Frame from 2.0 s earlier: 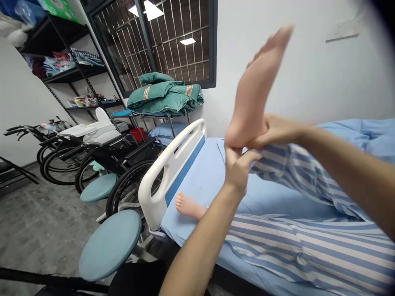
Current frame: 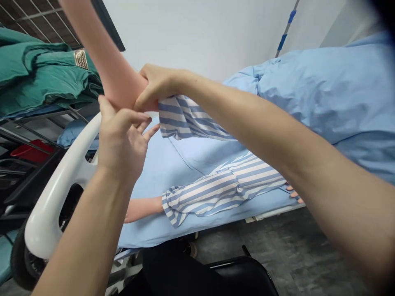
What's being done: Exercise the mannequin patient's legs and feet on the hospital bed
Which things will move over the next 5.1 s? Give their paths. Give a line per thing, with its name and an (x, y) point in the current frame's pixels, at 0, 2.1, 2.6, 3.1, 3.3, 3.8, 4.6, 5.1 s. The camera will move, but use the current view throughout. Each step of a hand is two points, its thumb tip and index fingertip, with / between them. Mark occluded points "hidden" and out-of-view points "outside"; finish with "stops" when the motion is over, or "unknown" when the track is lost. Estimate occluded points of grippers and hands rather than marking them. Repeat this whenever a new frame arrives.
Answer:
mannequin's right leg in striped pajamas: (188, 119) (192, 120) (218, 146) (211, 151) stops
mannequin's left leg in striped pajamas: (216, 189) (216, 189) (216, 189) (216, 189) (216, 189) (220, 189) (203, 142) (212, 171)
right hand: (142, 111)/(144, 101) (142, 105)/(144, 99) (162, 175)/(158, 166) (150, 186)/(151, 180) (141, 197)/(140, 185) (155, 217)/(153, 202) (95, 110)/(94, 92) (103, 201)/(103, 172)

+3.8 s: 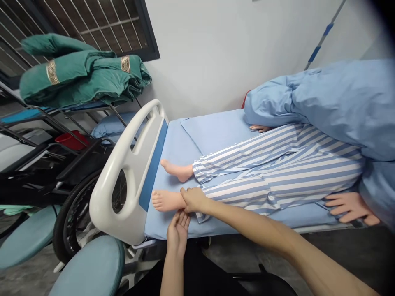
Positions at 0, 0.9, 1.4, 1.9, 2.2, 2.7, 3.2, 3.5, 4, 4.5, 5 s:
mannequin's left leg in striped pajamas: (247, 194) (262, 140) (263, 171) (244, 194) (243, 196) (243, 196) (261, 186) (321, 162) (312, 162) (243, 189) (241, 189)
left hand: (180, 215)/(180, 209) (219, 151)/(203, 98) (160, 197)/(176, 172) (173, 213)/(177, 204) (177, 212)/(180, 203) (177, 215)/(179, 208) (175, 216)/(169, 203) (219, 193)/(182, 112) (178, 181)/(170, 146) (173, 204)/(174, 195) (180, 205)/(180, 193)
right hand: (184, 211)/(182, 196) (225, 97)/(205, 85) (179, 179)/(173, 156) (182, 209)/(182, 197) (185, 214)/(183, 197) (184, 215)/(183, 196) (183, 208)/(182, 190) (225, 137)/(213, 119) (189, 159)/(187, 140) (183, 206)/(184, 191) (185, 202)/(186, 195)

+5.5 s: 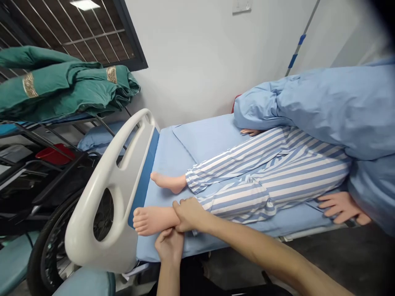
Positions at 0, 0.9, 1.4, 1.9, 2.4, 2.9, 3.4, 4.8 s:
mannequin's left leg in striped pajamas: (241, 203) (331, 185) (255, 188) (241, 201) stops

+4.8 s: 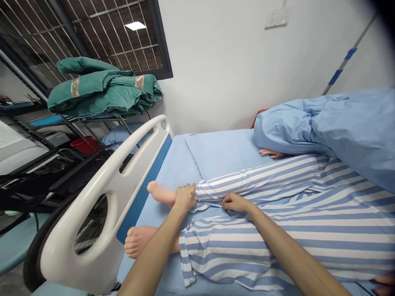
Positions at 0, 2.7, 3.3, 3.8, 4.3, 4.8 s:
mannequin's right leg in striped pajamas: (247, 183) (244, 170) (239, 177) (238, 179) (240, 174) (247, 164)
left hand: (194, 198)/(194, 186) (201, 204)/(197, 191) (191, 204)/(190, 190) (187, 196)/(188, 185) (189, 196)/(189, 184) (201, 194)/(200, 187)
right hand: (223, 206)/(223, 210) (237, 184)/(237, 176) (238, 192)/(237, 190) (234, 195)/(235, 195) (233, 190)/(233, 186) (244, 182)/(247, 175)

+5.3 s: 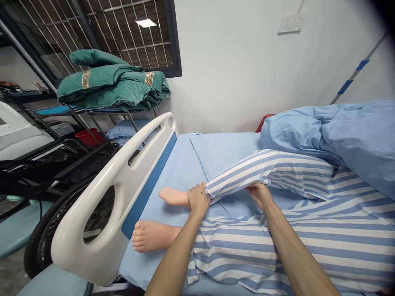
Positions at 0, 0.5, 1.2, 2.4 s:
mannequin's right leg in striped pajamas: (252, 169) (244, 183) (245, 181) (242, 182)
left hand: (207, 196)/(205, 187) (198, 200)/(197, 189) (197, 200)/(196, 187) (197, 203)/(198, 190)
right hand: (250, 185)/(252, 179) (243, 198)/(245, 194) (243, 196)/(245, 193) (249, 193)/(254, 192)

